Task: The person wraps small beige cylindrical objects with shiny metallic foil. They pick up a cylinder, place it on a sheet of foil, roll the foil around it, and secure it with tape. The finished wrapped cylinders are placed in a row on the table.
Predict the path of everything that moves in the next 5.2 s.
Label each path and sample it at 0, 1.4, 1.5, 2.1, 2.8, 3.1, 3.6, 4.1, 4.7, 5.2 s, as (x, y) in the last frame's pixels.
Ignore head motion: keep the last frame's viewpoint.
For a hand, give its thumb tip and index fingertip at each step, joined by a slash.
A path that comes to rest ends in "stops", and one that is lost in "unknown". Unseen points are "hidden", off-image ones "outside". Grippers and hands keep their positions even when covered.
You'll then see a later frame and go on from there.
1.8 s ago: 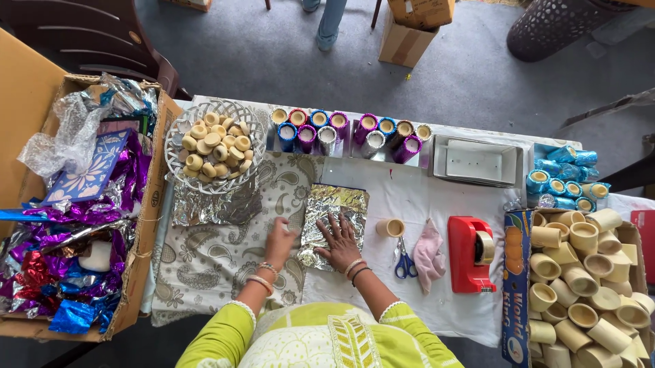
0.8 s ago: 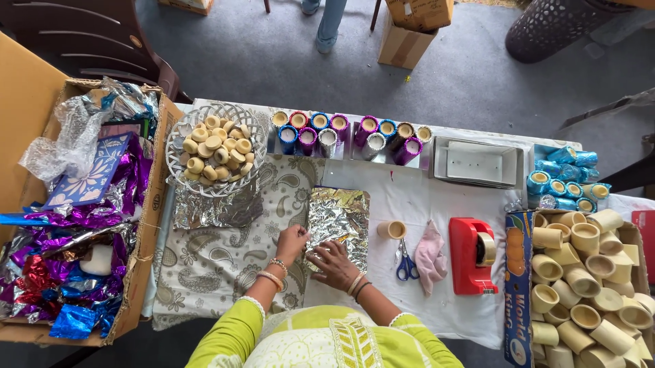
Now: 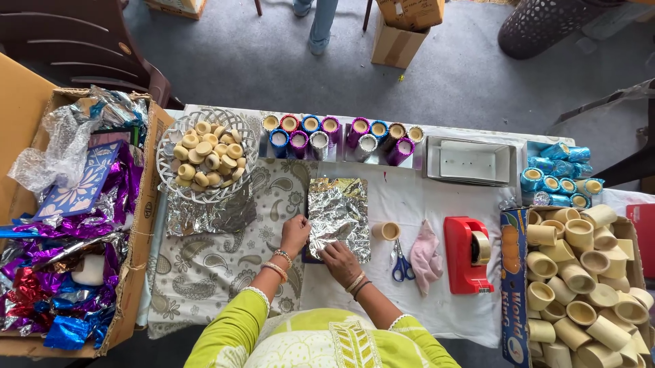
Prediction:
small beige cylinder: (385, 231) (385, 229) (386, 229) (330, 222) (325, 222) (331, 218) stops
left hand: (311, 223)/(309, 227) (332, 247)/(330, 213) (332, 247)/(330, 212) (328, 252)/(321, 206) (323, 258)/(314, 216) (306, 269)/(319, 247) (309, 242)/(311, 232) (307, 241)/(307, 235) (314, 252)/(320, 241) (314, 249)/(318, 243)
right hand: (322, 257)/(318, 251) (378, 241)/(400, 230) (376, 235)/(395, 222) (334, 236)/(333, 212) (334, 239)/(339, 219) (342, 273)/(343, 242) (359, 241)/(361, 241) (357, 242)/(364, 240) (349, 256)/(349, 239) (344, 255)/(346, 238)

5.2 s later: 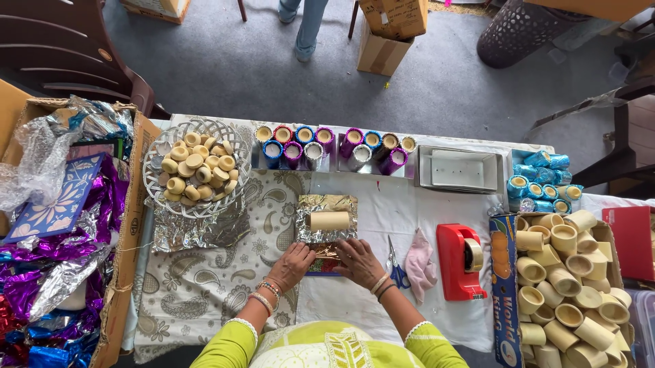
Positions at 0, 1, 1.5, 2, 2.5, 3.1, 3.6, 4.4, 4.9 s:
small beige cylinder: (330, 220) (324, 231) (325, 233) (325, 227) (328, 227) (339, 232) (339, 232) (340, 232) (336, 236)
left hand: (307, 260)/(311, 254) (305, 257)/(315, 249) (313, 248)/(312, 243) (310, 234)/(306, 230) (307, 229)/(308, 221) (323, 236)/(321, 228) stops
right hand: (338, 265)/(339, 248) (335, 243)/(330, 224) (331, 251)/(332, 232) (335, 235)/(334, 225) (333, 233)/(336, 222) (344, 240)/(348, 234) (346, 237)/(350, 237) (346, 237)/(352, 238) (352, 228)/(353, 225)

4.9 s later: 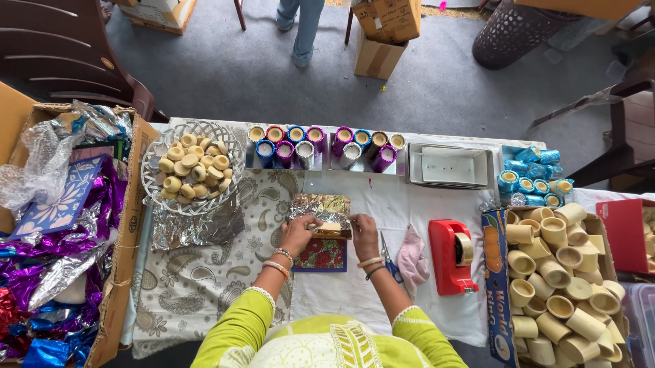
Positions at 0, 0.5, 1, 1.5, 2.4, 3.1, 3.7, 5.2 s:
piece of clear tape: hidden hidden hidden hidden hidden (472, 276) (473, 285) (471, 291)
left hand: (317, 229)/(321, 224) (310, 234)/(311, 222) (294, 226)/(299, 221) (314, 236)/(319, 233) stops
right hand: (348, 224)/(349, 221) (327, 234)/(327, 223) (326, 233)/(327, 222) (328, 232)/(328, 222) (434, 257)/(435, 251) (473, 277)/(472, 279) (479, 284)/(486, 284) (474, 293)/(487, 295)

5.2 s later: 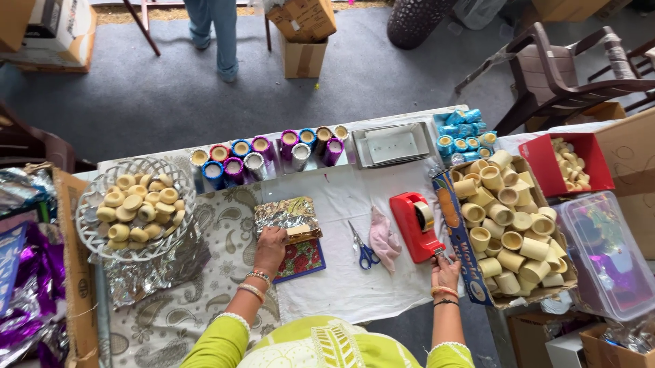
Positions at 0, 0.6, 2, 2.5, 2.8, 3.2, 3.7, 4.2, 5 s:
shiny silver and copper foil sheet: (287, 220) (289, 222) (287, 217) (288, 216) (286, 216) (288, 214) (293, 217) (287, 222) (298, 229)
piece of clear tape: (438, 252) (391, 254) (298, 226) hidden hidden hidden hidden hidden hidden
left hand: (284, 239)/(285, 238) (286, 239)/(287, 239) (285, 236)/(287, 234) (286, 234)/(286, 234) (286, 234)/(286, 232) (287, 234)/(286, 232) (281, 211)/(277, 192) (280, 220)/(282, 216) (275, 233)/(283, 226)
right hand: (441, 254)/(452, 252) (390, 259)/(398, 258) (296, 231)/(296, 225) (309, 227)/(301, 219) (301, 239)/(295, 223) (298, 240)/(295, 223) (306, 233)/(291, 221) (302, 227)/(292, 215) (318, 223)/(313, 217)

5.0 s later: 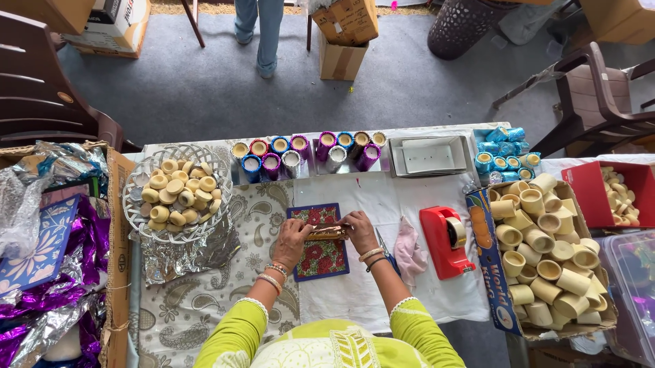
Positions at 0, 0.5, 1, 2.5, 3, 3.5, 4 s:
left hand: (301, 234)/(310, 227) (301, 234)/(309, 228) (300, 230)/(307, 225) (290, 228)/(294, 222) (295, 232)/(296, 224) (305, 232)/(312, 226) (302, 233)/(310, 222)
right hand: (344, 228)/(340, 221) (346, 236)/(343, 229) (329, 236)/(321, 225) (329, 232)/(321, 225) (331, 231)/(322, 223) (328, 231)/(321, 223) (331, 236)/(327, 230)

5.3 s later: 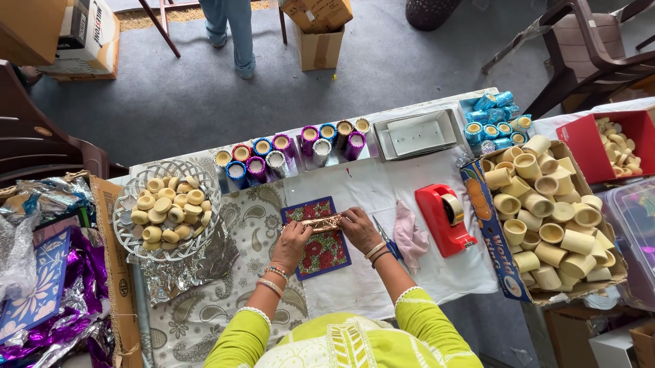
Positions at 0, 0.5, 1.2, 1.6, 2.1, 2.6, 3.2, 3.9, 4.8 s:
left hand: (298, 237)/(307, 229) (297, 234)/(306, 219) (297, 234)/(306, 226) (298, 233)/(306, 224) (298, 232)/(306, 226) (298, 233)/(305, 228) (290, 241)/(296, 229) (284, 225)/(279, 216) (302, 238)/(308, 223)
right hand: (341, 226)/(340, 221) (323, 229)/(317, 224) (322, 231)/(317, 221) (324, 231)/(316, 226) (322, 231)/(316, 222) (323, 232)/(317, 226) (325, 232)/(314, 221) stops

